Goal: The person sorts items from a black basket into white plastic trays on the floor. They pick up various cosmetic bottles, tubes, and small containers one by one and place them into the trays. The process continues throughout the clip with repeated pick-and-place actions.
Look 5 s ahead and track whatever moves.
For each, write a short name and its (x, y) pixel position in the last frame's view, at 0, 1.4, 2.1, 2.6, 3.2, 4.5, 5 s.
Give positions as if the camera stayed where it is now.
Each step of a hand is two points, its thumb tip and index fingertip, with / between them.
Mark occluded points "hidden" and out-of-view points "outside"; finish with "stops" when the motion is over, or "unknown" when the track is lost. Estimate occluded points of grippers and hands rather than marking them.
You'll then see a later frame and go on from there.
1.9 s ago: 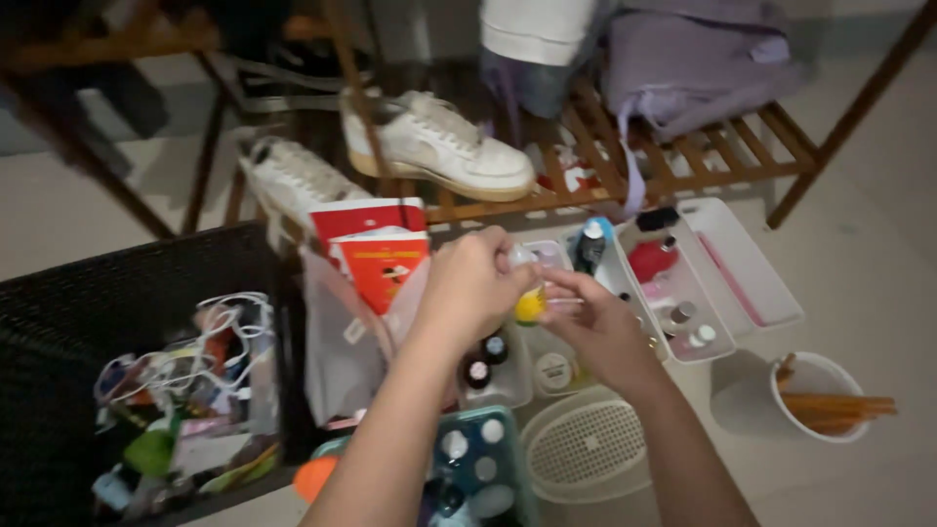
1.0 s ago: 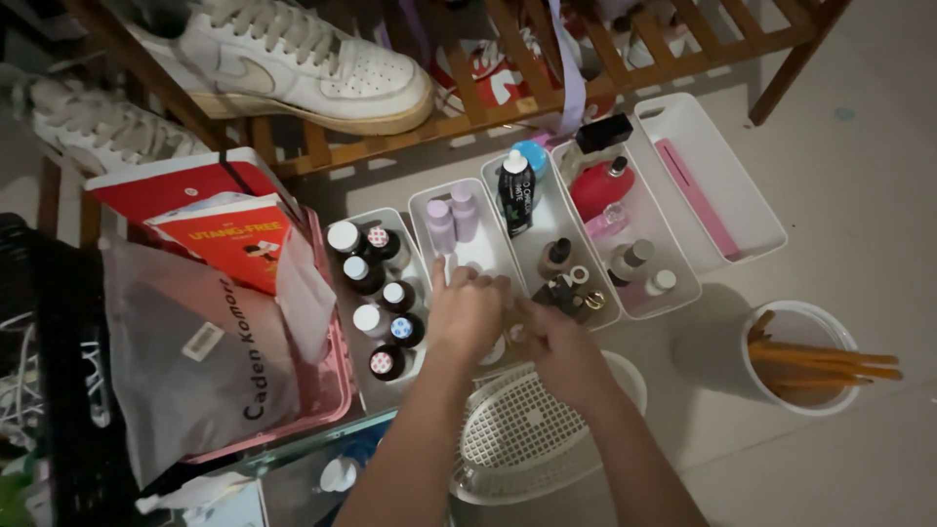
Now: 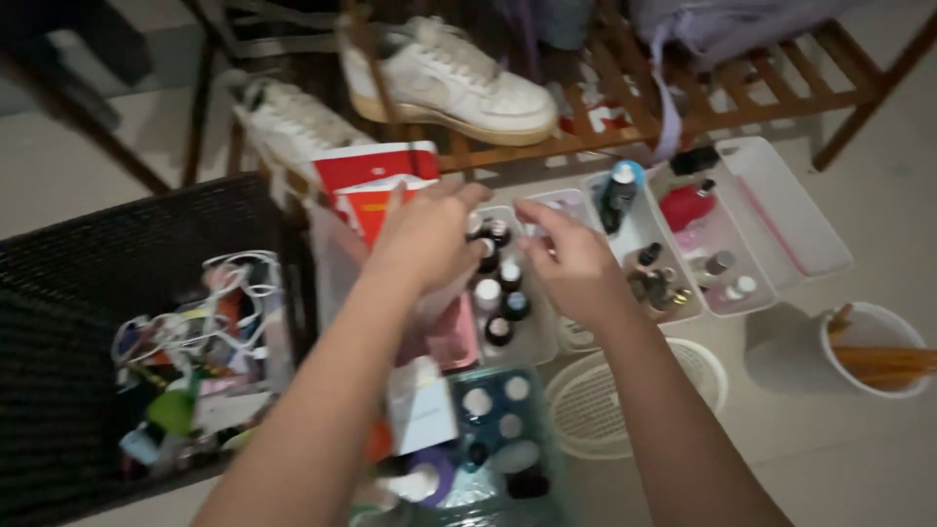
lime green container: (173, 408) hidden (163, 328) (183, 244) (406, 202) (571, 266) (563, 269)
left hand: (479, 251)/(482, 194) (216, 410)/(236, 378) (145, 332)/(151, 304) (125, 226)/(162, 202) (383, 177)/(390, 156) (576, 280)/(561, 261) (576, 276)/(556, 263)
right hand: (524, 239)/(522, 204) (228, 396)/(214, 368) (179, 356)/(178, 298) (196, 275)/(206, 208) (415, 239)/(423, 167) (594, 301)/(592, 260) (584, 296)/(585, 265)

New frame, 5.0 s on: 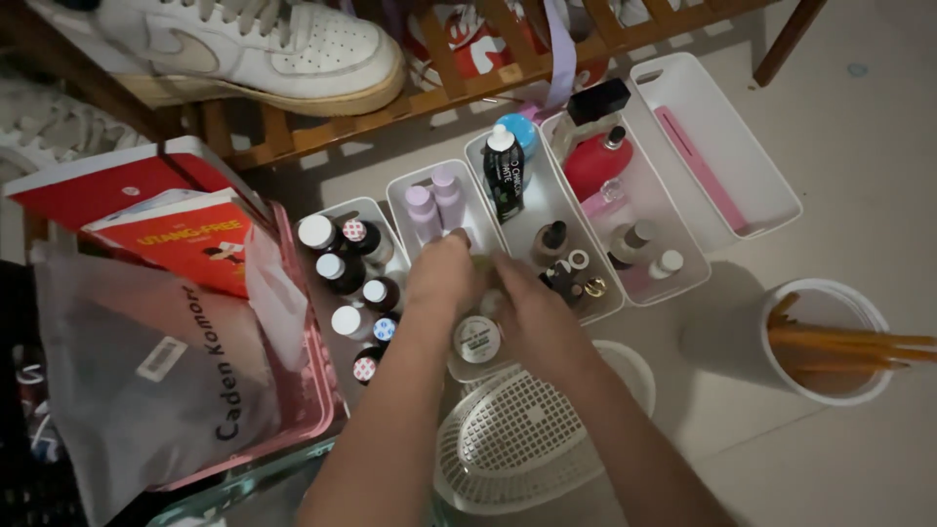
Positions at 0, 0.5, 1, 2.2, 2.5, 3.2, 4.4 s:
left hand: (489, 266)/(464, 251) (458, 265)/(427, 238) (93, 321)/(74, 291) outside outside outside outside/(24, 502)
right hand: (495, 298)/(495, 253) (483, 287)/(468, 221) (188, 325)/(153, 232) outside outside (35, 502)/(23, 457) outside/(7, 427)

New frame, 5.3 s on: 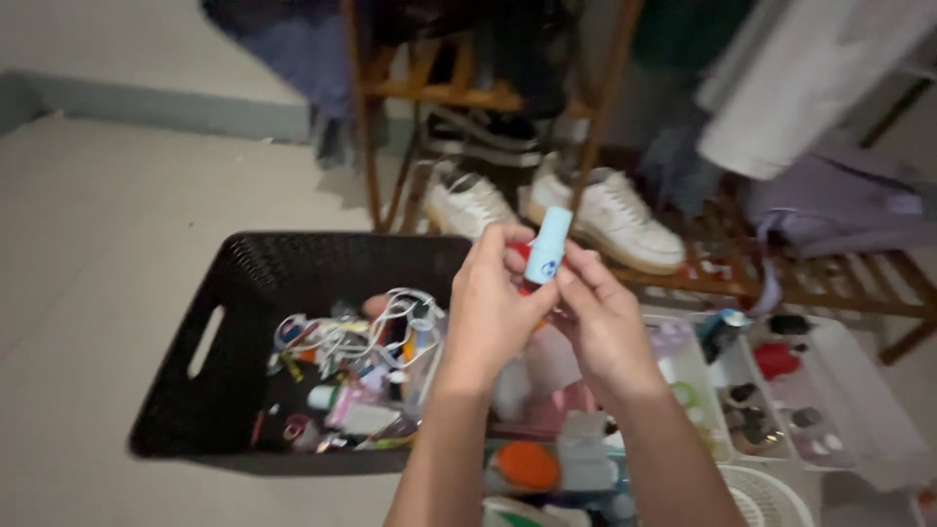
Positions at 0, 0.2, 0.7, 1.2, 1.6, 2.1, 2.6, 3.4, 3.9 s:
light blue stick tube: (548, 246) (605, 260) (769, 321) (722, 384) (692, 390) (673, 394) stops
left hand: (559, 275)/(528, 240) (615, 290)/(583, 254) (757, 374)/(746, 302) (723, 394)/(716, 369) (681, 406)/(679, 384) (661, 412)/(666, 390) (651, 407)/(660, 383) (642, 394)/(644, 391) (656, 357)/(671, 331)
right hand: (564, 270)/(551, 239) (616, 285)/(602, 253) (750, 338)/(738, 310) (708, 413)/(705, 388) (701, 420)/(696, 391) (680, 419)/(675, 392) (677, 420)/(669, 397) (680, 420)/(672, 398) (686, 374)/(682, 345)

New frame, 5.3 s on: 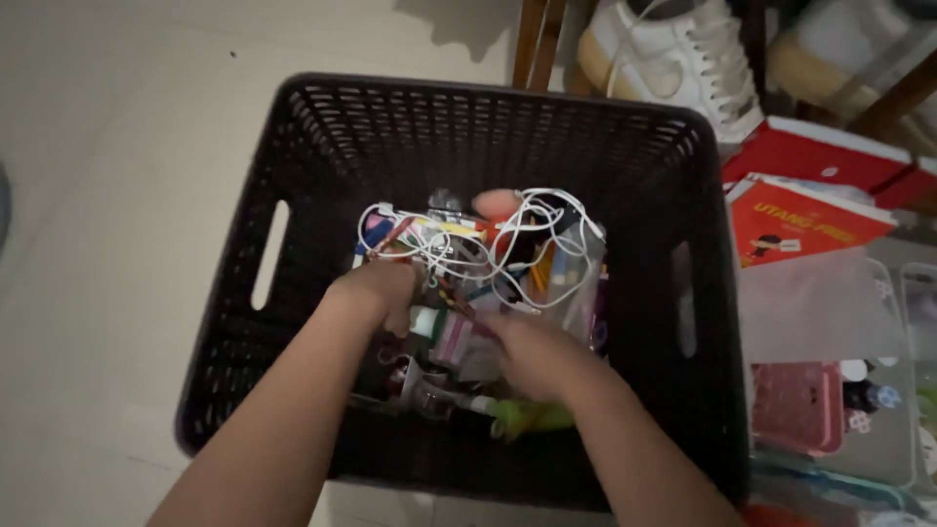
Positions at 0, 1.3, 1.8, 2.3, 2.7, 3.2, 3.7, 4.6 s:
white jar with green lid: (427, 322) (506, 246) (773, 291) outside outside outside outside (855, 331)
left hand: (394, 332)/(411, 294) (512, 294)/(523, 210) (776, 276)/(794, 198) outside outside outside outside (870, 348)/(847, 324)
right hand: (499, 360)/(470, 325) (504, 315)/(527, 233) (738, 340)/(746, 251) outside outside outside outside (936, 415)/outside

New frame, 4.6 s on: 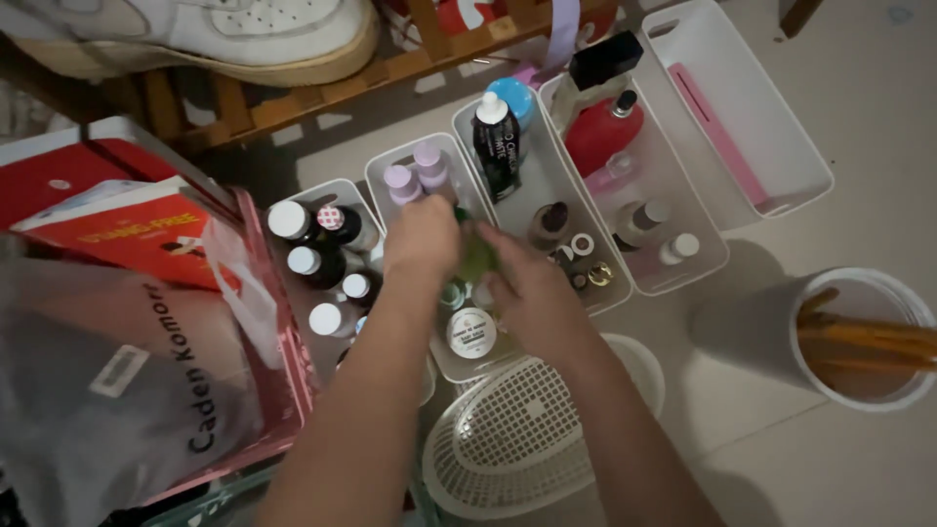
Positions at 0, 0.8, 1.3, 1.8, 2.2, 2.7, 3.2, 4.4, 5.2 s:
small medicine bottle with white cap: outside outside outside outside outside outside (90, 507) outside outside
left hand: (467, 229)/(448, 215) (265, 277)/(250, 232) outside outside outside outside outside/(150, 472) outside outside
right hand: (489, 279)/(479, 221) (365, 323)/(342, 245) (43, 429)/(8, 349) outside outside (62, 482)/(52, 446) (58, 490)/(78, 464) outside outside

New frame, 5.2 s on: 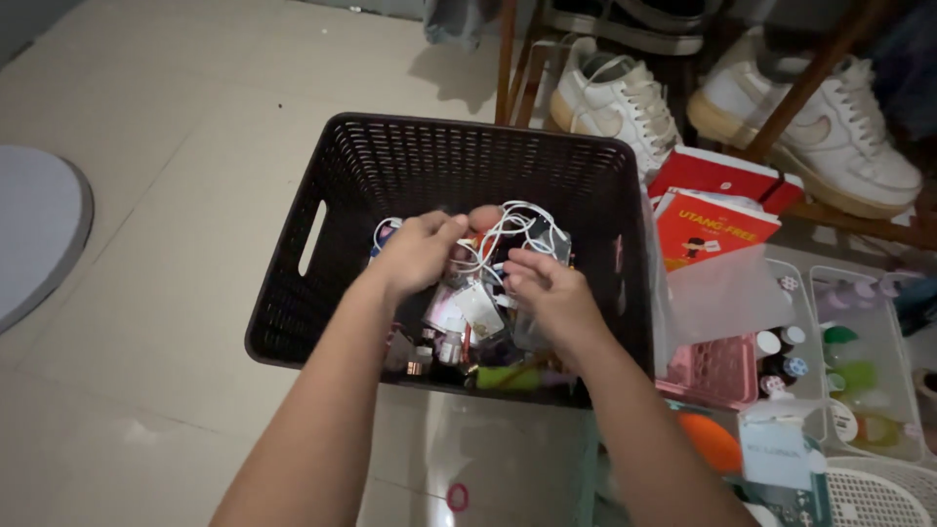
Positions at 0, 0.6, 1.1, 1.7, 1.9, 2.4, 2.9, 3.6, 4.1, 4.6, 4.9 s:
small medicine bottle with white cap: (470, 295) (458, 329) (469, 344) (447, 349) (439, 351) (597, 269) outside outside outside (912, 361) hidden
left hand: (463, 220)/(469, 234) (437, 290)/(432, 282) (469, 362)/(483, 350) (463, 359)/(466, 337) (433, 352)/(441, 332) (602, 252)/(598, 225) (901, 202)/(896, 161) (891, 332)/(892, 276) outside (917, 380)/(908, 336) (780, 371)/(767, 358)
right hand: (513, 276)/(508, 253) (482, 308)/(468, 284) (504, 330)/(494, 310) (497, 327)/(496, 306) (506, 329)/(501, 299) (601, 298)/(595, 259) outside/(895, 237) outside outside/(896, 290) (894, 367)/(865, 319) (792, 383)/(779, 356)

